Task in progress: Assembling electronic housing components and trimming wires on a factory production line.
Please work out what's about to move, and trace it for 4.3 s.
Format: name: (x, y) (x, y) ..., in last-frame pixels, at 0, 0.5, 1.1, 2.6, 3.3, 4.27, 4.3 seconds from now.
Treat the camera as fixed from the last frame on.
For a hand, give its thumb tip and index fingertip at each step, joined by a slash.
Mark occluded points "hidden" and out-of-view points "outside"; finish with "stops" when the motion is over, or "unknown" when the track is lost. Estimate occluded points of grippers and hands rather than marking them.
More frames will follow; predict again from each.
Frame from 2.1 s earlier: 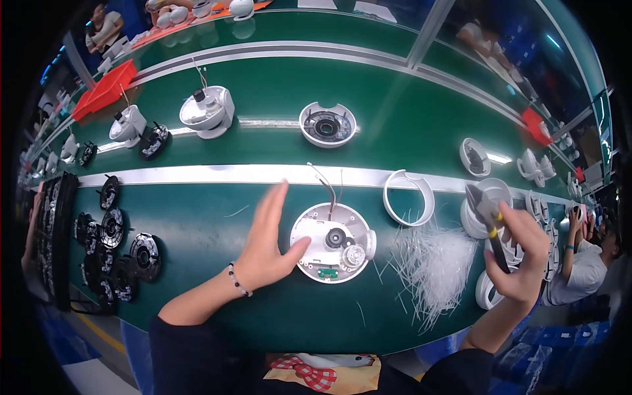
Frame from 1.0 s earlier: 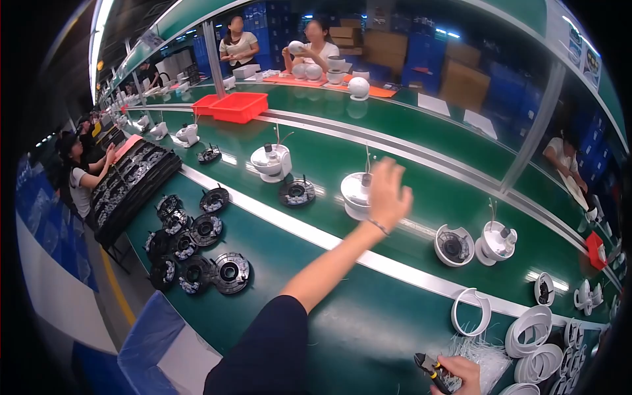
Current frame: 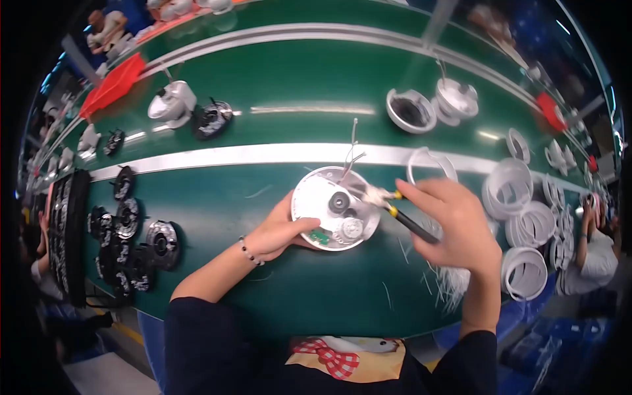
yellow and black wire cutters: (392, 204) (370, 210) (407, 210) (317, 294) stops
white wired camera housing: (335, 208) (338, 224) (366, 87) stops
black disc with circuit board: (211, 119) (211, 119) (211, 119) (211, 119) (267, 131) (169, 180) (169, 180)
white plastic ring: (432, 170) (432, 170) (432, 170) (432, 170) (327, 211) (220, 175) (218, 175)
left hand: (318, 219)/(318, 188) (316, 191)/(322, 177) (296, 181)/(300, 175) (260, 104)/(253, 96) (272, 131)/(267, 120) (223, 145)/(263, 148) (226, 147)/(261, 148)
right hand: (422, 230)/(406, 186) (411, 223)/(391, 190) (442, 232)/(428, 190) (373, 255)/(380, 224) (339, 243)/(344, 195) (240, 216)/(276, 130) (238, 217)/(273, 132)

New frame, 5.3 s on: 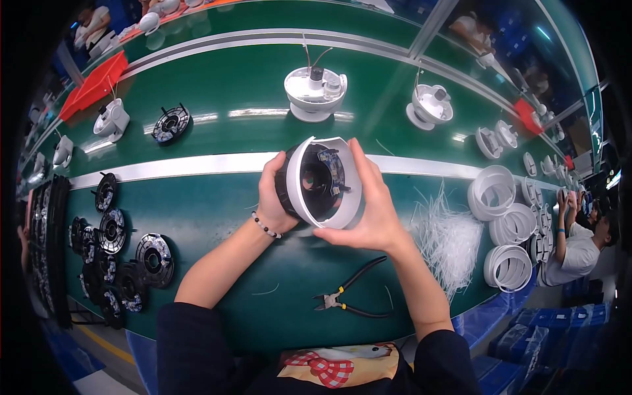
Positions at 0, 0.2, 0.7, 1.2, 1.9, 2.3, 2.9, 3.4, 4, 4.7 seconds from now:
yellow and black wire cutters: (344, 299) (344, 299) (344, 299) (344, 299) (309, 288) (377, 257) (382, 222) (348, 207) (325, 308) (327, 261)
white wired camera housing: (316, 93) (316, 93) (316, 93) (316, 93) (316, 93) (361, 105) (343, 225) (340, 222) (332, 240) (309, 224)
black disc with circuit board: (316, 182) (307, 183) (282, 182) (270, 173) (289, 88) stops
white plastic ring: (325, 184) (316, 185) (283, 184) (271, 171) (289, 88) stops
left hand: (282, 151)/(322, 150) (279, 155)/(317, 155) (254, 146)/(305, 151) (239, 156)/(276, 142) (316, 84)/(304, 60) (335, 109)/(328, 87) (316, 219)/(334, 179) (332, 199)/(340, 194) (377, 155)/(419, 112) (284, 207)/(299, 208)
right hand: (324, 227)/(357, 140) (321, 229)/(345, 143) (293, 228)/(324, 141) (260, 215)/(312, 140) (335, 311)/(333, 271) (411, 294)/(383, 264) (419, 235)/(408, 194) (401, 216)/(394, 188) (380, 352)/(353, 326) (374, 329)/(339, 301)

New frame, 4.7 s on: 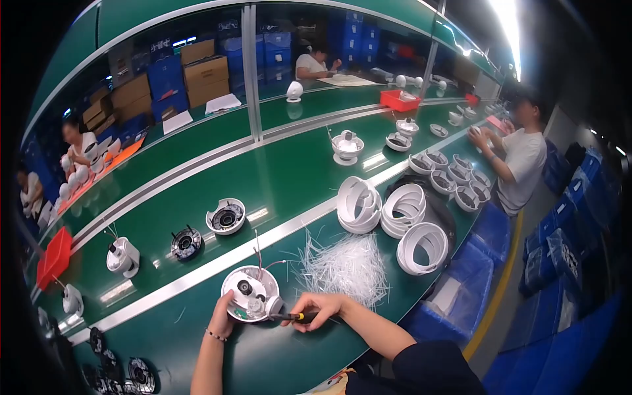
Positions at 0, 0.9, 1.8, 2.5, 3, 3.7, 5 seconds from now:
yellow and black wire cutters: (298, 317) (295, 327) (300, 329) (298, 333) (278, 291) (282, 294) (263, 346)
white wired camera housing: (251, 293) (282, 208) (303, 181) stops
black disc with circuit board: (186, 243) (186, 243) (186, 243) (212, 251) (198, 345) (174, 344) (165, 341)
left hand: (231, 290)/(243, 288) (266, 209)/(279, 205) (227, 212)/(210, 198) (204, 252)/(203, 248) (187, 331)/(183, 325) (160, 348)/(156, 342) (154, 344)/(157, 327)
right hand: (314, 332)/(284, 326) (313, 340)/(282, 337) (319, 339)/(288, 336) (321, 338)/(289, 330) (287, 289)/(263, 279) (287, 293)/(267, 280) (293, 352)/(262, 337)

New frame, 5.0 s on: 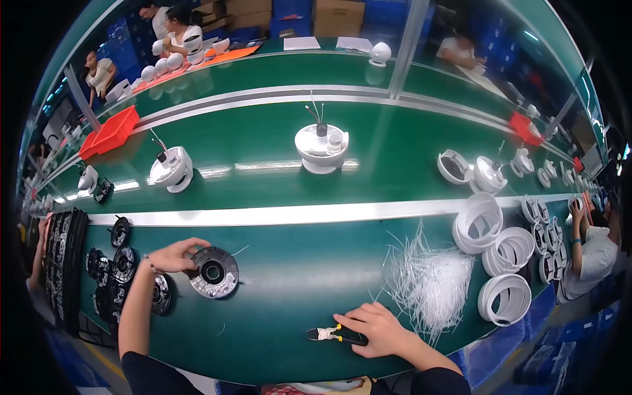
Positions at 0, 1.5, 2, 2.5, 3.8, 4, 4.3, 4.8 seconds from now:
yellow and black wire cutters: (340, 334) (331, 269) (356, 259) (387, 337) (337, 326) (359, 300) (336, 274) (329, 273)
white wired camera housing: (322, 148) (301, 292) (376, 176) stops
white wired camera housing: (172, 169) (172, 169) (172, 169) (172, 169) (249, 175) (281, 248) (300, 287) (299, 290)
black disc with circuit board: (213, 273) (199, 273) stops
left hand: (195, 268)/(208, 249) (288, 289)/(293, 276) (282, 261)/(288, 256) (282, 265)/(277, 238) (245, 189)/(251, 178) (266, 264)/(268, 234) (280, 295)/(273, 267) (268, 267)/(267, 265)
right hand: (356, 343)/(336, 317) (358, 276)/(337, 249) (381, 268)/(366, 243) (391, 336)/(379, 315) (344, 334)/(330, 312) (369, 310)/(353, 278) (359, 286)/(343, 257) (353, 283)/(339, 259)

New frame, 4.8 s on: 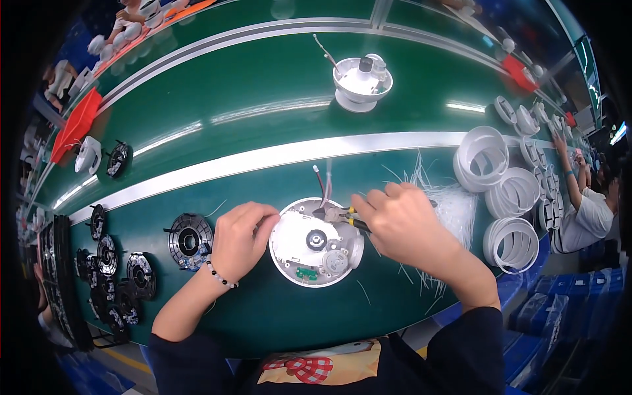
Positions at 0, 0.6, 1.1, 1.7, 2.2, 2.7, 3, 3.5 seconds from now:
yellow and black wire cutters: (351, 216) (438, 252) (444, 251) (406, 252) (408, 246) (406, 243) (323, 291) (306, 298)
white wired camera housing: (316, 242) (328, 242) (221, 97) (273, 67) (280, 32) (277, 86) (307, 79) (307, 79)
black disc with circuit board: (118, 159) (118, 159) (118, 159) (118, 159) (118, 159) (118, 159) (168, 133) (193, 122)
left hand: (273, 217)/(272, 215) (300, 241)/(302, 222) (190, 122)/(117, 81) (269, 103)/(243, 72) (275, 84)/(249, 46) (281, 77)/(283, 91) (181, 114)/(171, 117) (182, 125)/(183, 121)
right hand: (381, 225)/(363, 197) (433, 259)/(438, 220) (427, 263)/(437, 226) (393, 263)/(400, 229) (397, 256)/(404, 223) (391, 261)/(399, 227) (335, 303)/(322, 276) (319, 309)/(306, 285)

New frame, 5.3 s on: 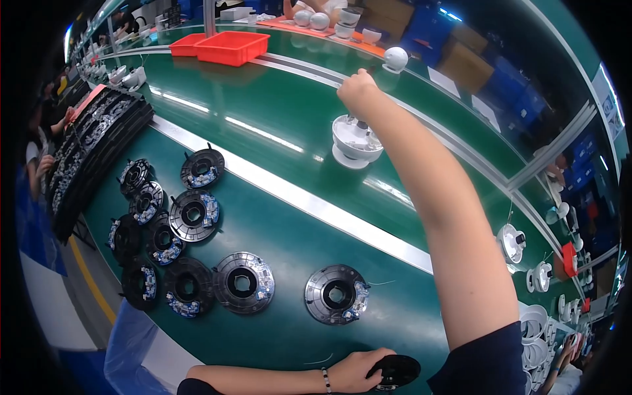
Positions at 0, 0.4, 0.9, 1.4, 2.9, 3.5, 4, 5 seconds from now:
yellow and black wire cutters: hidden hidden hidden (396, 134) (388, 346) stops
black disc with circuit board: (394, 371) (393, 372) (394, 370) (391, 371) (426, 317) (410, 284) (434, 266) (437, 288)
white plastic ring: hidden hidden hidden hidden (526, 314) (425, 306) (458, 279) (409, 280)
left hand: (383, 370)/(396, 353) (382, 371)/(395, 354) (383, 370)/(395, 353) (377, 369)/(390, 353) (391, 296)/(398, 287) (378, 293)/(380, 262) (402, 279)/(403, 248) (381, 241)/(418, 255)
right hand: (355, 108)/(349, 101) (371, 116)/(363, 107) (394, 126)/(382, 115) (419, 154)/(405, 129) (543, 315)/(542, 318) (431, 287)/(441, 275) (444, 297)/(477, 253) (389, 310)/(443, 247)

